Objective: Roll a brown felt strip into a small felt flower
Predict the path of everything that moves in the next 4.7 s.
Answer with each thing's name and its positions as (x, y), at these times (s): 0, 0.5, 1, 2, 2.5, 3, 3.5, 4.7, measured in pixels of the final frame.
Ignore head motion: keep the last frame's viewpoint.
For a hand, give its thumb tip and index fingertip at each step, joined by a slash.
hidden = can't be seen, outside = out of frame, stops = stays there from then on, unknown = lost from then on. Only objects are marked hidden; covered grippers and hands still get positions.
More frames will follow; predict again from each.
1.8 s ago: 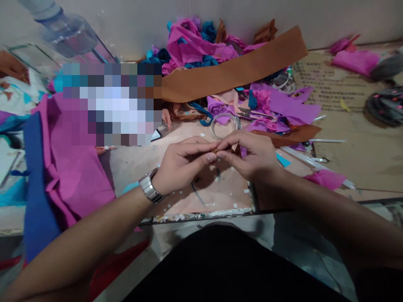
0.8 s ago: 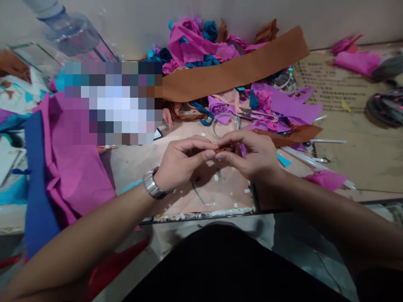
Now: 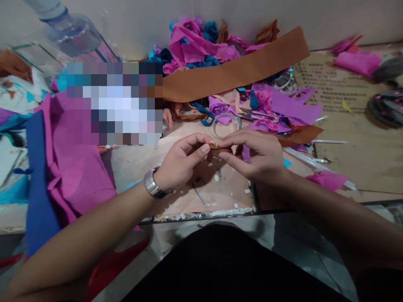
left hand: (213, 147)/(213, 145) (215, 151)/(216, 146) (222, 159)/(220, 146) (217, 151)/(220, 146) (217, 151)/(224, 147) (220, 158)/(227, 147) (216, 151)/(225, 146) (220, 153)/(218, 155)

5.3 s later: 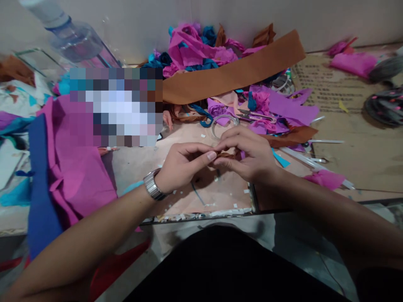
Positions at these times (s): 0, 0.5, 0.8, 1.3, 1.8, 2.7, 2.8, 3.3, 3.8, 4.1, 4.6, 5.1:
narrow brown felt strip with rolled end: (223, 154) (220, 154) (218, 154) (220, 155) (217, 155) (214, 150) (216, 151) (215, 152) (213, 148) (215, 149) (219, 153) (220, 154)
left hand: (219, 154)/(219, 153) (214, 154)/(217, 148) (214, 153)/(217, 146) (219, 158)/(224, 160) (221, 163)/(231, 154) (218, 155)/(219, 140) (217, 153)/(217, 147) (220, 157)/(219, 148) (216, 150)/(219, 144) (218, 152)/(220, 143) (220, 155)/(219, 149) (217, 155)/(220, 149)
right hand: (216, 163)/(216, 152) (220, 160)/(217, 153) (221, 157)/(219, 155) (222, 157)/(219, 155) (222, 155)/(215, 153) (218, 155)/(218, 151) (218, 155)/(219, 151) (216, 155)/(220, 150) (216, 156)/(218, 152) (216, 157)/(220, 156) (214, 159)/(223, 154) (213, 162)/(222, 155)

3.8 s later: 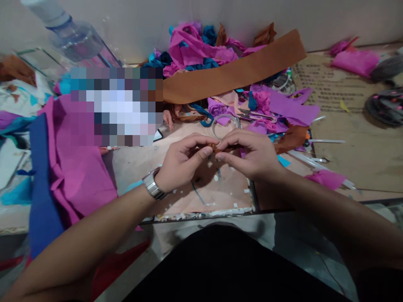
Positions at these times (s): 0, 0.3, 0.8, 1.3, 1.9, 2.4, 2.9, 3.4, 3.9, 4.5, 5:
narrow brown felt strip with rolled end: (213, 148) (215, 149) (219, 153) (220, 154) (215, 148) (216, 151) (217, 150) (217, 151) (220, 151) (221, 152) (216, 148)
left hand: (216, 149)/(219, 144) (218, 151)/(220, 142) (220, 155)/(219, 148) (217, 154)/(221, 149) (211, 148)/(218, 142) (217, 151)/(218, 147) (218, 156)/(223, 145) (219, 159)/(226, 142) (216, 156)/(229, 141) (222, 156)/(216, 150) (212, 149)/(211, 143)

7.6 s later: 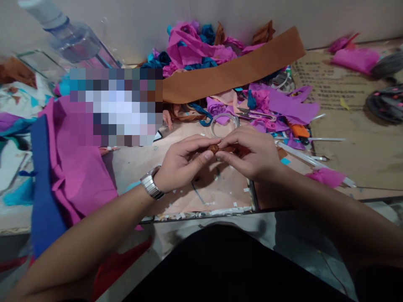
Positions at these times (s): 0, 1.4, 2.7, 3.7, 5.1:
left hand: (216, 156)/(225, 142) (215, 154)/(221, 140) (217, 161)/(219, 148) (214, 158)/(224, 141) (219, 164)/(221, 147)

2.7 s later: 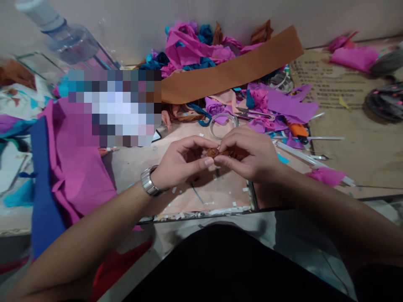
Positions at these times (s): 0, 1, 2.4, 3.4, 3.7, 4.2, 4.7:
left hand: (215, 161)/(217, 148) (212, 158)/(222, 141) (218, 164)/(219, 147) (214, 153)/(214, 143) (213, 153)/(216, 145) (212, 155)/(224, 142) (216, 157)/(216, 141)

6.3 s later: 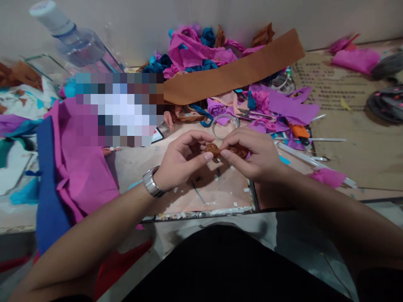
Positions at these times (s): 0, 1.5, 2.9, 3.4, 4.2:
left hand: (217, 156)/(216, 142) (220, 163)/(216, 145) (217, 155)/(218, 142) (214, 151)/(212, 137) (212, 146)/(208, 150)
right hand: (222, 154)/(222, 153) (218, 157)/(222, 152) (222, 152)/(221, 149) (222, 153)/(207, 146) (223, 153)/(210, 145)

